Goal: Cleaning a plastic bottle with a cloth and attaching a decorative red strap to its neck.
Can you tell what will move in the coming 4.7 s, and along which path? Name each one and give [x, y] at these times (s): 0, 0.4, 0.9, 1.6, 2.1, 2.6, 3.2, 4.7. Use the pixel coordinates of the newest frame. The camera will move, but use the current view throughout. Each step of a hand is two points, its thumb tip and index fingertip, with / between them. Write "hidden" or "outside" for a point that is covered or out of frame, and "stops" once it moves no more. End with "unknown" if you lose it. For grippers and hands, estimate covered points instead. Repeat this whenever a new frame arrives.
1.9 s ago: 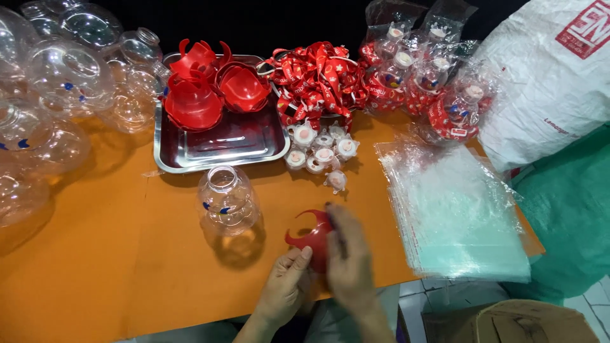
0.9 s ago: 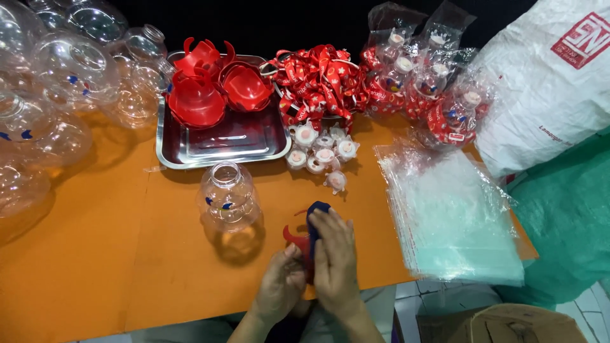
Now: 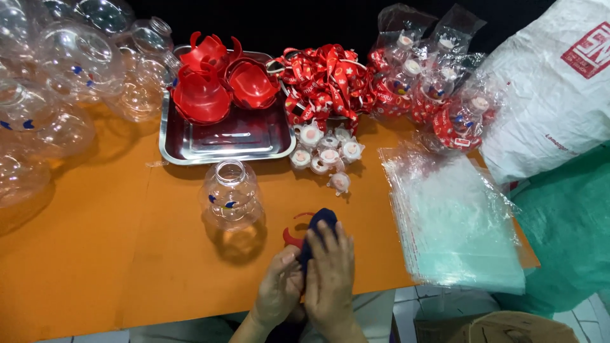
red plastic cape-shaped shell: [297, 238] [318, 232] [292, 243] [305, 269] [328, 296] [319, 288] [309, 281] [312, 252]
dark blue cloth: [317, 233] [295, 238] [309, 244] [326, 268] [362, 297] [342, 270] [318, 275] [349, 248]
left hand: [292, 255]/[291, 271] [272, 256]/[296, 237] [276, 262]/[308, 252] [291, 250]/[311, 271] [316, 276]/[303, 306] [312, 263]/[312, 299] [302, 253]/[304, 291] [306, 277]/[317, 264]
right hand: [314, 265]/[311, 231] [288, 270]/[279, 247] [311, 265]/[303, 243] [331, 259]/[335, 234] [352, 254]/[343, 271] [348, 239]/[337, 250] [323, 264]/[313, 244] [299, 268]/[321, 217]

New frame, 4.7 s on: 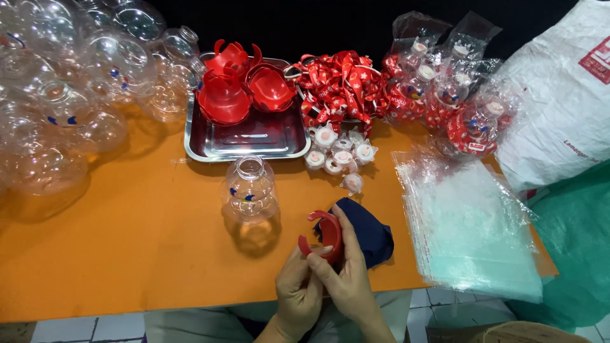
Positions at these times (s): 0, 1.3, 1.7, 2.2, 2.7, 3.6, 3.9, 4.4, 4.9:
red plastic cape-shaped shell: [326, 238] [279, 193] [279, 199] [281, 205] [268, 205] [260, 193] [261, 180] [265, 181] [267, 180]
clear snowman-shaped plastic bottle: [250, 191] [244, 194] [249, 205] [255, 211] [263, 202] [260, 193] [261, 176] [268, 184] [267, 185]
left hand: [319, 260]/[330, 249] [282, 217]/[243, 181] [282, 223]/[253, 184] [286, 236]/[266, 188] [298, 225]/[250, 181] [283, 228]/[243, 177] [279, 210]/[240, 164] [277, 223]/[264, 161] [274, 221]/[263, 165]
right hand: [313, 252]/[335, 207] [287, 176]/[278, 167] [279, 184]/[265, 175] [275, 176]/[250, 185] [286, 184]/[262, 172] [266, 224]/[271, 171] [275, 198]/[286, 166] [270, 214]/[286, 157] [263, 213]/[290, 166]

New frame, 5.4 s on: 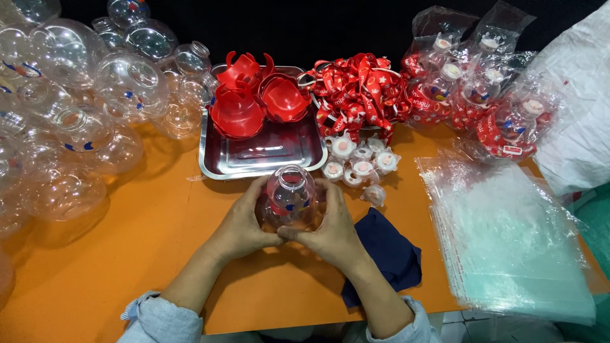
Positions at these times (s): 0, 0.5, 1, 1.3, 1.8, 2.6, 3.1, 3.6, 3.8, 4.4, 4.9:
red strap with white ring: hidden hidden hidden hidden hidden hidden hidden hidden [388, 77] [443, 116] [417, 215]
left hand: [287, 243]/[279, 178] [287, 242]/[280, 181] [291, 239]/[284, 182] [290, 243]/[282, 178] [293, 242]/[283, 181] [269, 215]/[269, 179] [276, 184]/[284, 163] [332, 84]/[338, 112] [334, 70]/[337, 101] [405, 164]/[415, 181] [433, 191]/[447, 188]
right hand: [277, 234]/[313, 181] [274, 238]/[304, 179] [271, 238]/[300, 180] [273, 241]/[304, 176] [273, 236]/[301, 176] [321, 198]/[310, 176] [352, 162]/[349, 156] [356, 101]/[370, 96] [374, 91]/[375, 93] [497, 138]/[484, 144] [423, 291]/[404, 286]

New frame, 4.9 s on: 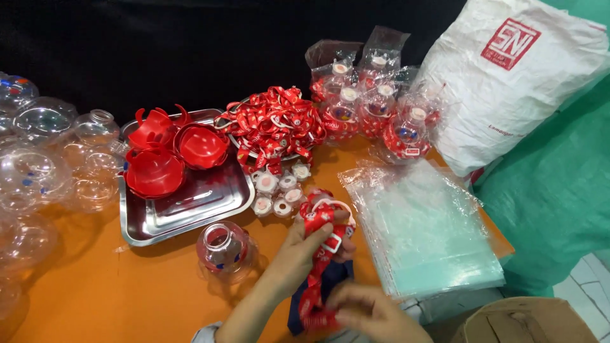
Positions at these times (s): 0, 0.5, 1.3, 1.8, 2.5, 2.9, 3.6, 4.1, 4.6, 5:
red strap with white ring: [324, 250] [326, 270] [309, 295] [301, 306] [296, 304] [295, 304] [295, 303] [293, 303] stops
white bottle cap in clear wrap: [309, 188] [309, 188] [309, 188] [335, 236] [319, 193] [314, 179] [315, 182] [313, 175] [309, 183] [306, 186]
left hand: [331, 227]/[346, 218] [325, 297]/[336, 296] [296, 299]/[306, 284] [280, 304]/[285, 293] [279, 306]/[284, 296] [281, 306]/[284, 293] [281, 306]/[285, 294] [281, 306]/[285, 294] [280, 305]/[285, 295] [274, 305]/[280, 295]
right hand: [339, 316]/[326, 314] [364, 261]/[348, 264] [334, 287]/[317, 288] [320, 239]/[334, 213] [312, 196]/[316, 181] [305, 182]/[308, 170] [307, 175]/[322, 178] [298, 180]/[312, 168] [301, 171]/[310, 169] [292, 225]/[293, 219]

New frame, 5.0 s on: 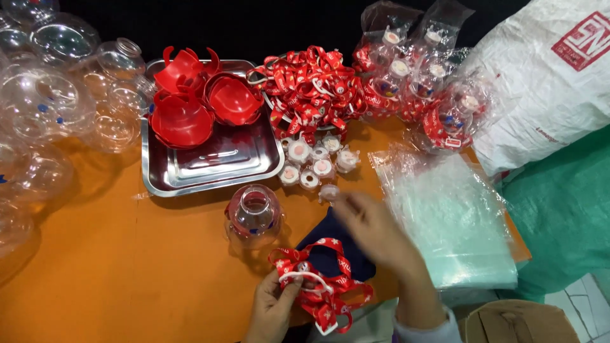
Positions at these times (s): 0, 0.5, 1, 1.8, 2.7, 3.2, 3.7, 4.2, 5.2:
red strap with white ring: [317, 283] [321, 287] [327, 282] [325, 294] [326, 297] [304, 305] [274, 276] [284, 306] [296, 300]
left hand: [300, 280]/[307, 271] [306, 286]/[313, 274] [307, 322]/[271, 286] [295, 285]/[304, 271] [301, 287]/[318, 258] [234, 282]/[247, 282] [171, 272]/[192, 280] [259, 277]/[270, 287] [183, 330]/[193, 296]
right hand: [338, 203]/[334, 196] [343, 263]/[338, 268] [363, 252]/[347, 251] [357, 244]/[360, 266] [348, 241]/[355, 270] [364, 295]/[353, 288] [398, 230]/[380, 242] [323, 291]/[314, 270] [402, 231]/[389, 240]

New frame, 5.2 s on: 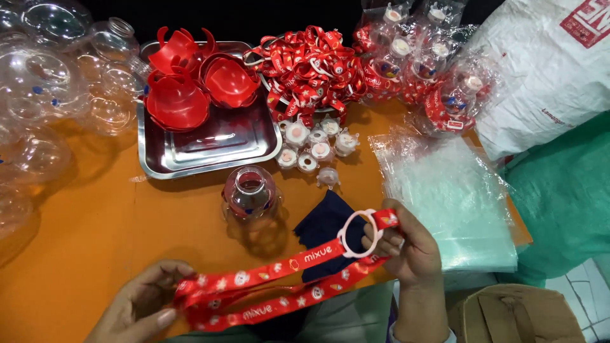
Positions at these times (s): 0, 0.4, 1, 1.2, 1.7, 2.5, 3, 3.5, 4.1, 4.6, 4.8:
red strap with white ring: [291, 276] [285, 271] [289, 290] [284, 288] [299, 269] [294, 224] [305, 259] [288, 258] [293, 266] [277, 255] [277, 254]
left hand: [179, 305]/[189, 273] [296, 286]/[287, 241] [266, 267]/[283, 277] [268, 258]/[285, 271] [281, 299]/[288, 283] [117, 255]/[124, 256] [163, 316]/[186, 294] [161, 290]/[169, 290] [276, 269]/[270, 222] [242, 231]/[250, 221] [235, 227]/[244, 220]
right hand: [397, 209]/[384, 217] [325, 261]/[310, 237] [344, 262]/[349, 276] [335, 252]/[321, 263] [353, 207]/[356, 229] [453, 169]/[452, 193] [449, 186]/[434, 213] [412, 193]/[373, 226] [332, 230]/[303, 250] [323, 219]/[307, 221] [331, 217]/[314, 215]

